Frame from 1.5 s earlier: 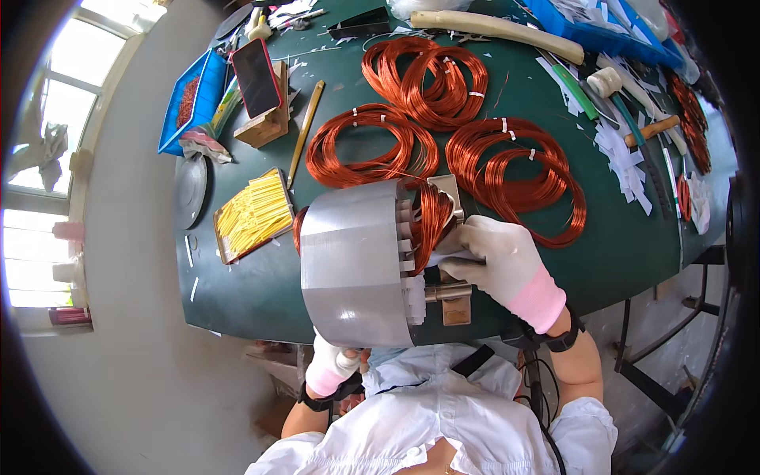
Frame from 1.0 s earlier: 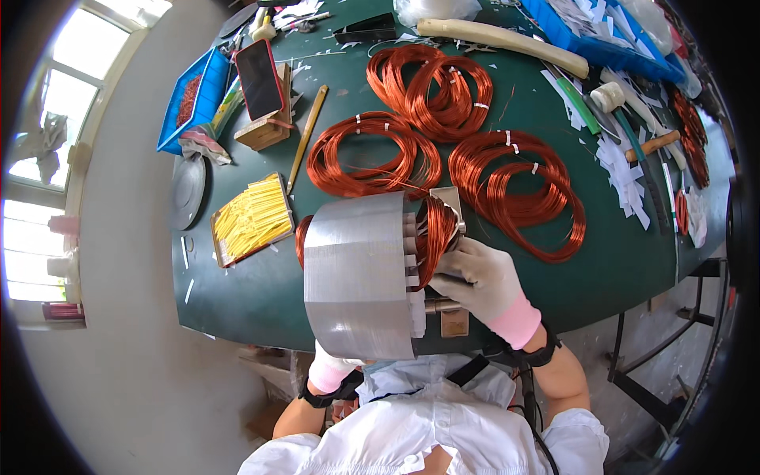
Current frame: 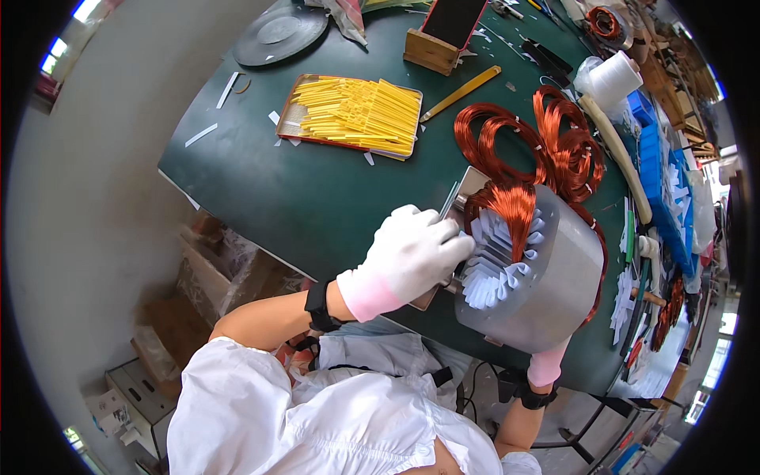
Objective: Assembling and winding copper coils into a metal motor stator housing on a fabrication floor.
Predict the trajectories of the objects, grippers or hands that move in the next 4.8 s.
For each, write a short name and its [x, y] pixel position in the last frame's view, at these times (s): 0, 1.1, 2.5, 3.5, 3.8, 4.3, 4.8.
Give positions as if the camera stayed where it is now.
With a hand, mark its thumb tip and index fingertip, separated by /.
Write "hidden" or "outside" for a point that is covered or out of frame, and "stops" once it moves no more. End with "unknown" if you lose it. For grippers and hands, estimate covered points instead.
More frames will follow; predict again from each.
metal motor stator housing: [534, 268] [509, 268] [530, 271] stops
single copper wire coil: [573, 285] [573, 285] [566, 280] [643, 310] [640, 314] [657, 279] [644, 253]
left hand: [450, 257]/[467, 241] [438, 254]/[443, 248] [614, 290]/[621, 272] [663, 284]/[667, 253] [673, 279]/[677, 269] [685, 249]/[684, 230] [693, 265]/[663, 244]
right hand: [528, 319]/[548, 303] [506, 288]/[511, 283] [586, 269]/[594, 262] [685, 320]/[671, 321] [685, 325]/[669, 313] [690, 307]/[702, 298] [613, 265]/[608, 255]

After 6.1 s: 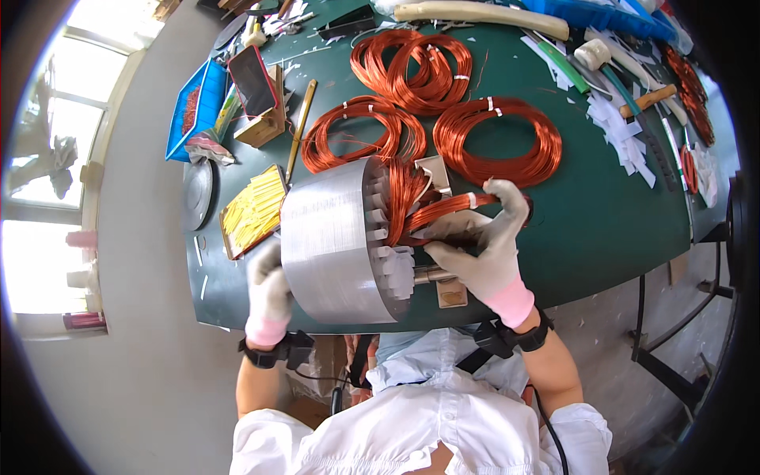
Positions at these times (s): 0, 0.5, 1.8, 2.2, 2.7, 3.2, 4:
metal motor stator housing: [338, 242] [323, 238] [319, 234] [315, 231] [327, 233] [344, 241] [344, 241]
single copper wire coil: [461, 208] [457, 211] [382, 173] [385, 172] [397, 186] [420, 198] [420, 198]
left hand: [278, 261]/[291, 240] [309, 198]/[322, 184] [313, 208]/[329, 196] [312, 184]/[326, 172] [306, 181]/[321, 166] [333, 356]/[334, 339] [422, 342]/[433, 332]
right hand: [431, 249]/[474, 188] [423, 250]/[458, 189] [402, 183]/[400, 135] [386, 148]/[373, 152] [412, 136]/[386, 150] [617, 113]/[619, 107] [599, 117]/[603, 114]

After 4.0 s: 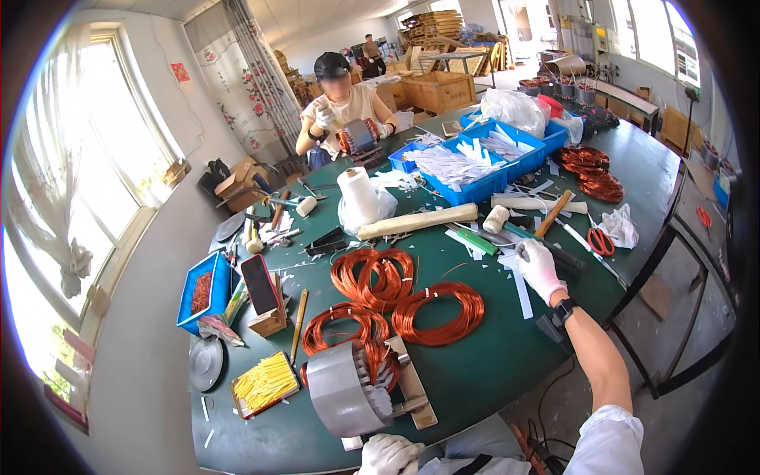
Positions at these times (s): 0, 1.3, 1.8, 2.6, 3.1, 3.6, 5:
white insulation paper strip: [520, 256] [401, 443] [412, 377] [402, 389] [398, 395] [400, 392] hidden
left hand: [415, 460]/[420, 449] [379, 449]/[399, 452] [371, 452]/[347, 423] [373, 444]/[350, 430] [358, 435]/[351, 420] [342, 429]/[341, 419] [298, 391]/[314, 373]
right hand: [516, 261]/[518, 257] [409, 453]/[398, 437] [423, 378]/[421, 370] [401, 395]/[398, 389] [398, 400]/[393, 392] [408, 397]/[401, 387] [446, 296]/[447, 290]

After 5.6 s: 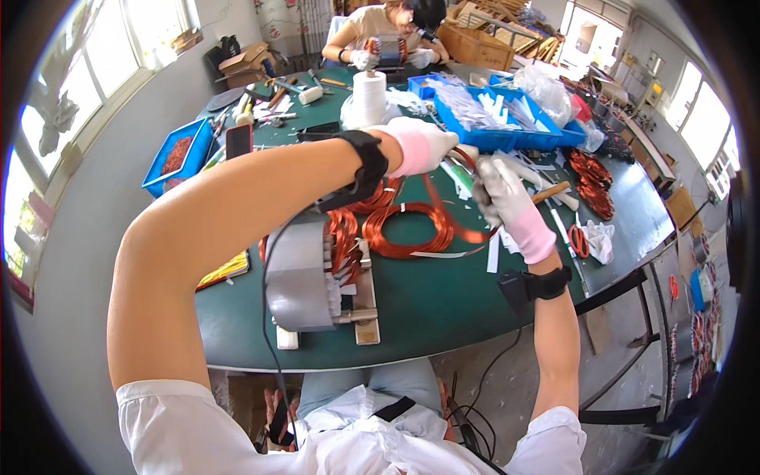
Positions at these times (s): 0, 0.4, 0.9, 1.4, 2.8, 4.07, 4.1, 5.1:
metal motor stator housing: [299, 275] [299, 275] [299, 275] [299, 275] [300, 280] [278, 288] [277, 287] [281, 273]
single copper wire coil: [461, 196] [470, 201] [448, 178] [425, 190] [384, 269] [388, 283] [388, 282] [340, 267]
left hand: [444, 160]/[448, 151] [460, 171]/[452, 150] [439, 157]/[431, 151] [427, 164]/[426, 176] [248, 296]/[262, 281] [300, 280]/[310, 277] [301, 278]/[310, 275] [240, 288]/[236, 268]
right hand: [487, 167]/[477, 176] [494, 176]/[471, 195] [466, 183]/[472, 169] [385, 219]/[379, 219] [365, 301]/[394, 253] [352, 304]/[374, 257] [351, 304]/[371, 257] [344, 278]/[356, 233]

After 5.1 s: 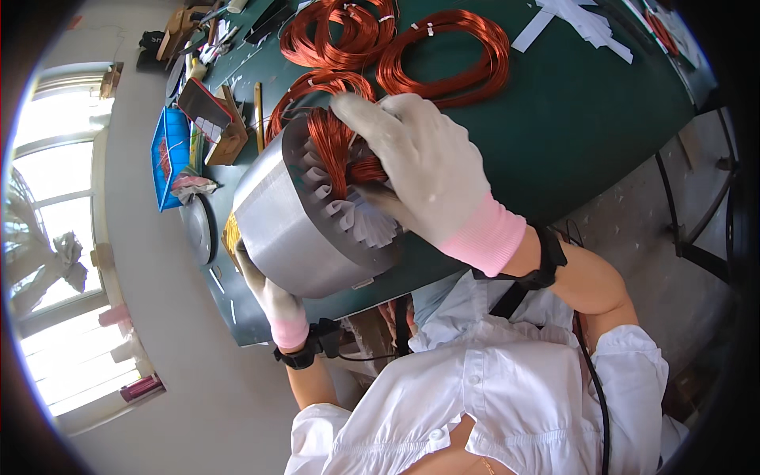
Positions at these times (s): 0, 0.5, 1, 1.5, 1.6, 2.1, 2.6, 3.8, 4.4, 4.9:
metal motor stator housing: [303, 208] [300, 206] [304, 216] [303, 220] [301, 217] [304, 210] [304, 210] [313, 221] [310, 230] [309, 228]
single copper wire coil: [362, 160] [340, 132] [345, 159] [343, 172] [339, 168] [352, 155] stops
white insulation paper strip: [532, 30] [532, 30] [532, 30] [532, 30] [532, 30] [511, 188] [446, 276] [396, 182] stops
left hand: [278, 250]/[262, 230] [260, 237]/[237, 217] [262, 230]/[240, 211] [299, 177]/[275, 162] [296, 167]/[272, 153] [414, 329]/[407, 303] [402, 275]/[427, 273] [370, 320]/[343, 288] [382, 306]/[355, 280] [375, 307]/[352, 280]
right hand: [375, 173]/[343, 110] [352, 140]/[324, 95] [345, 143]/[311, 113] [326, 92]/[316, 124] [329, 94]/[316, 115] [534, 228]/[523, 204] [454, 289]/[442, 265] [402, 186]/[399, 174] [407, 184]/[402, 172] [414, 180]/[408, 169]

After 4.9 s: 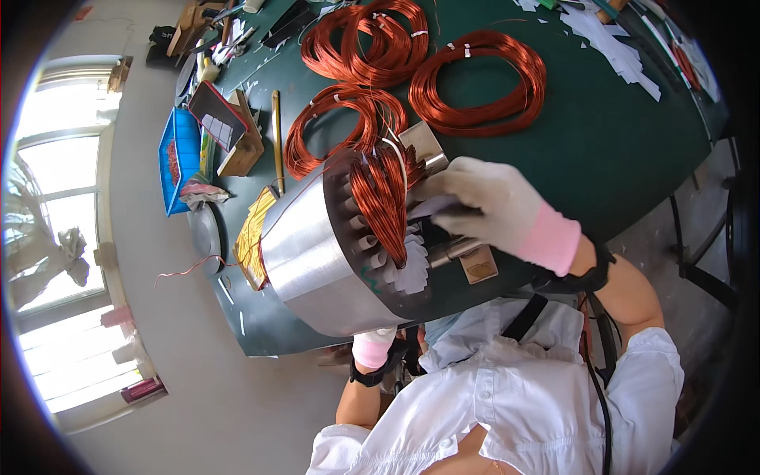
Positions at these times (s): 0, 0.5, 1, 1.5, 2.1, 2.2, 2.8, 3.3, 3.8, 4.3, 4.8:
metal motor stator housing: [332, 247] [340, 244] [345, 236] [336, 252] stops
tied copper coil bundle: [477, 84] [477, 84] [488, 80] [521, 58] [517, 47] [514, 40] [430, 16] [387, 90] [343, 94] stops
tied copper coil bundle: [344, 127] [344, 127] [344, 127] [344, 127] [359, 125] [367, 120] [366, 103] [359, 109] [358, 104] [363, 107] [347, 100]
pile of overlapping copper coils: [365, 43] [365, 43] [365, 43] [365, 43] [365, 43] [365, 43] [365, 43] [365, 43] [364, 29] [376, 26] [515, 33]
left hand: [393, 327]/[369, 297] [378, 306]/[358, 278] [334, 311]/[321, 277] [250, 190]/[266, 170] [322, 136]/[304, 121] [326, 125]/[315, 108] [316, 119]/[311, 101] [330, 134]/[362, 114] [323, 149]/[326, 125] [327, 149]/[331, 127] [313, 155]/[314, 117]
right hand: [448, 210]/[444, 199] [434, 214]/[432, 203] [501, 128]/[481, 98] [525, 110]/[521, 82] [519, 90]/[517, 71] [511, 83]/[511, 72] [434, 78]/[428, 64] [429, 115]/[399, 99] [428, 59]/[403, 31] [423, 64]/[409, 37] [529, 70]/[531, 18]

